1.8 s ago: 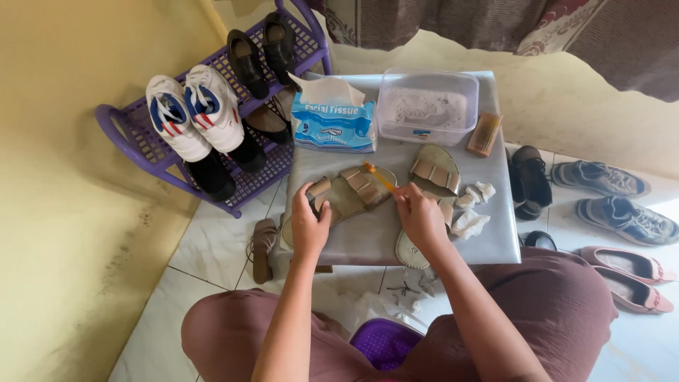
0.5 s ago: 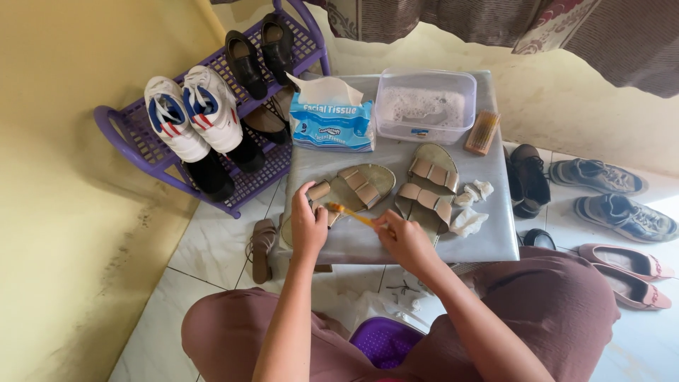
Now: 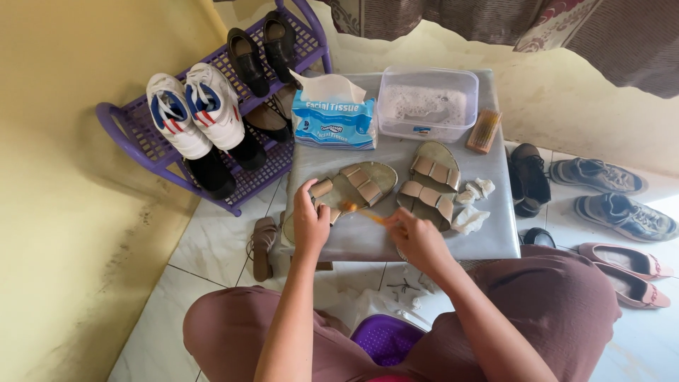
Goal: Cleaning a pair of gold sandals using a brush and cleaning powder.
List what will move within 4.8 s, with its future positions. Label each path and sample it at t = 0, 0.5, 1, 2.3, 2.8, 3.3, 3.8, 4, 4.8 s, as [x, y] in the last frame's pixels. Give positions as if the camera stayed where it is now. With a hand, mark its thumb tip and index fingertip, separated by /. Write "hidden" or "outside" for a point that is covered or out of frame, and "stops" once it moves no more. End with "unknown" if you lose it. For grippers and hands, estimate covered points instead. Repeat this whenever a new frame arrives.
orange toothbrush: [373, 216] [383, 216] [366, 204] [391, 187] [390, 184] [398, 200] [402, 188] [403, 187] [397, 192]
right hand: [396, 230]/[391, 227] [399, 232]/[399, 227] [378, 223]/[380, 221] [403, 202]/[404, 199] [398, 201]/[398, 196] [410, 212]/[409, 207] [415, 205]/[413, 200] [418, 205]/[414, 197] [410, 203]/[409, 199]

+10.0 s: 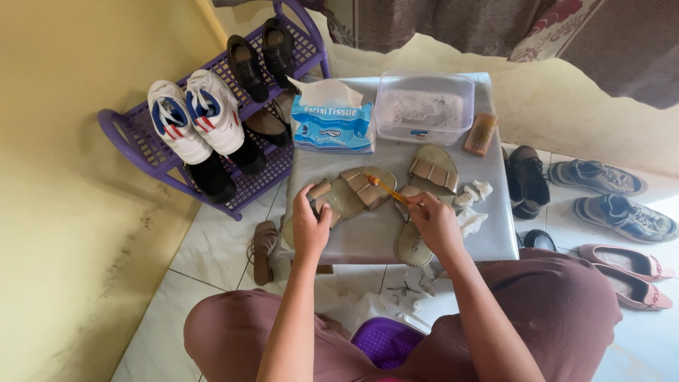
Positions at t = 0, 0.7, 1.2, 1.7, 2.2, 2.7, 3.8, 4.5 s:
orange toothbrush: [396, 195] [398, 194] [397, 181] [379, 183] [396, 199] [401, 198] [369, 203] [370, 205]
right hand: [413, 210]/[409, 203] [413, 208]/[410, 203] [408, 195]/[410, 188] [393, 205]/[393, 191] [409, 209]/[406, 206] [416, 212]/[413, 206] [382, 220]/[384, 214] [383, 224]/[380, 217]

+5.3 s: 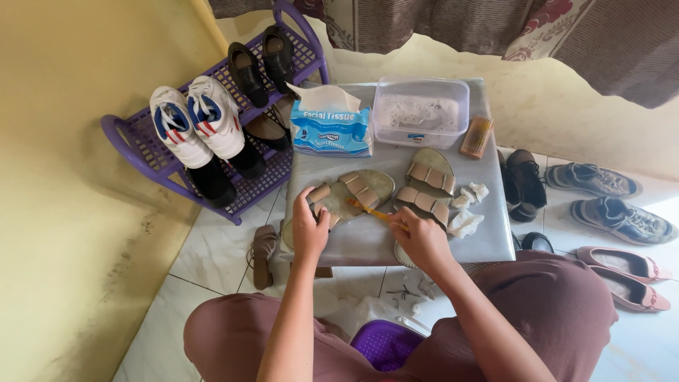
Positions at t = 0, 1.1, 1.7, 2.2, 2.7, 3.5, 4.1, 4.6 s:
orange toothbrush: [377, 213] [376, 212] [362, 208] [363, 202] [367, 208] stops
left hand: [323, 211]/[313, 188] [323, 211]/[313, 187] [323, 211]/[313, 189] [327, 209]/[312, 187] [318, 202]/[321, 201] [314, 193]/[316, 193] [313, 211]/[314, 214] [303, 215]/[303, 219]
right hand: [396, 231]/[394, 223] [395, 228]/[393, 219] [375, 221]/[378, 219] [377, 220]/[378, 214] [384, 225]/[386, 221] stops

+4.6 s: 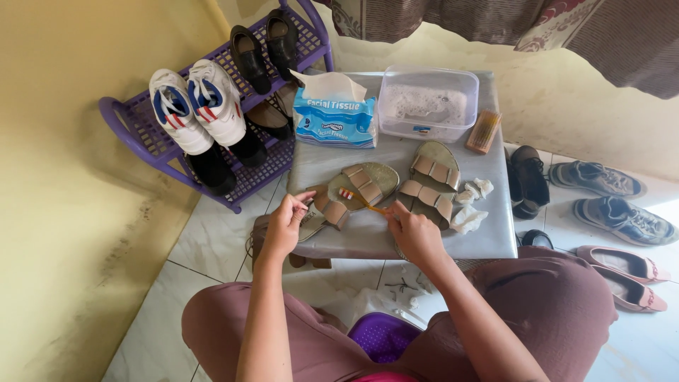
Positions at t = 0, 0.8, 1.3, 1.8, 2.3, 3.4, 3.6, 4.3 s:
orange toothbrush: [369, 206] [370, 207] [371, 206] [370, 205] [372, 205] [354, 205] [364, 203] [368, 203]
small dark scrap of strap lining: hidden hidden hidden hidden hidden [351, 256] [379, 276] hidden
left hand: [304, 206]/[304, 210] [312, 193]/[304, 190] [320, 193]/[301, 184] [317, 191]/[301, 189] [326, 191]/[319, 185] [349, 255]/[347, 249] [384, 280]/[386, 271] [387, 271]/[378, 277]
right hand: [392, 219]/[390, 216] [389, 218]/[390, 215] [390, 220]/[389, 214] [389, 218]/[389, 214] [389, 216]/[388, 212] [374, 212]/[372, 212] [383, 210]/[381, 211] [388, 214]/[385, 212]

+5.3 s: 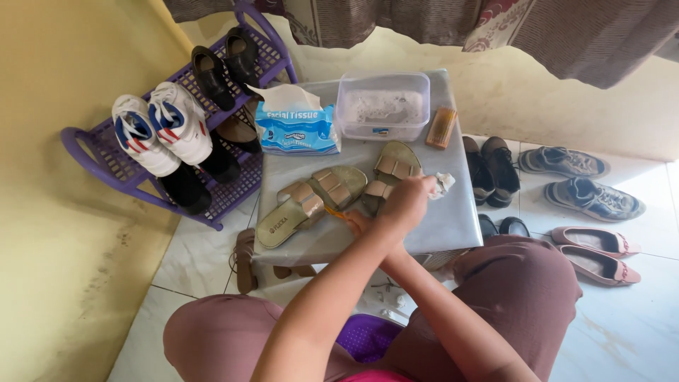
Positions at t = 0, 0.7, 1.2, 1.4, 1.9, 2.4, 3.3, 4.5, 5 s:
orange toothbrush: [339, 215] [335, 205] [337, 205] [344, 202] [441, 159] [435, 182] stops
crumpled white tissue: [433, 191] [261, 202] [268, 204] [267, 204] [270, 207] [320, 226] [335, 165] [342, 179] [349, 180]
left hand: [427, 196]/[429, 196] [258, 200]/[253, 197] [262, 201]/[256, 197] [261, 201]/[255, 198] [265, 202]/[260, 201] [313, 226]/[305, 221] [333, 196]/[333, 192] [332, 198]/[330, 194] [324, 209]/[308, 181]
right hand: [353, 223]/[355, 222] [347, 215]/[345, 212] [354, 216]/[353, 214] [367, 214]/[363, 208] [454, 183]/[455, 169] [364, 219]/[362, 204] [342, 165]/[338, 162] [348, 177]/[346, 176] [350, 175]/[349, 175]

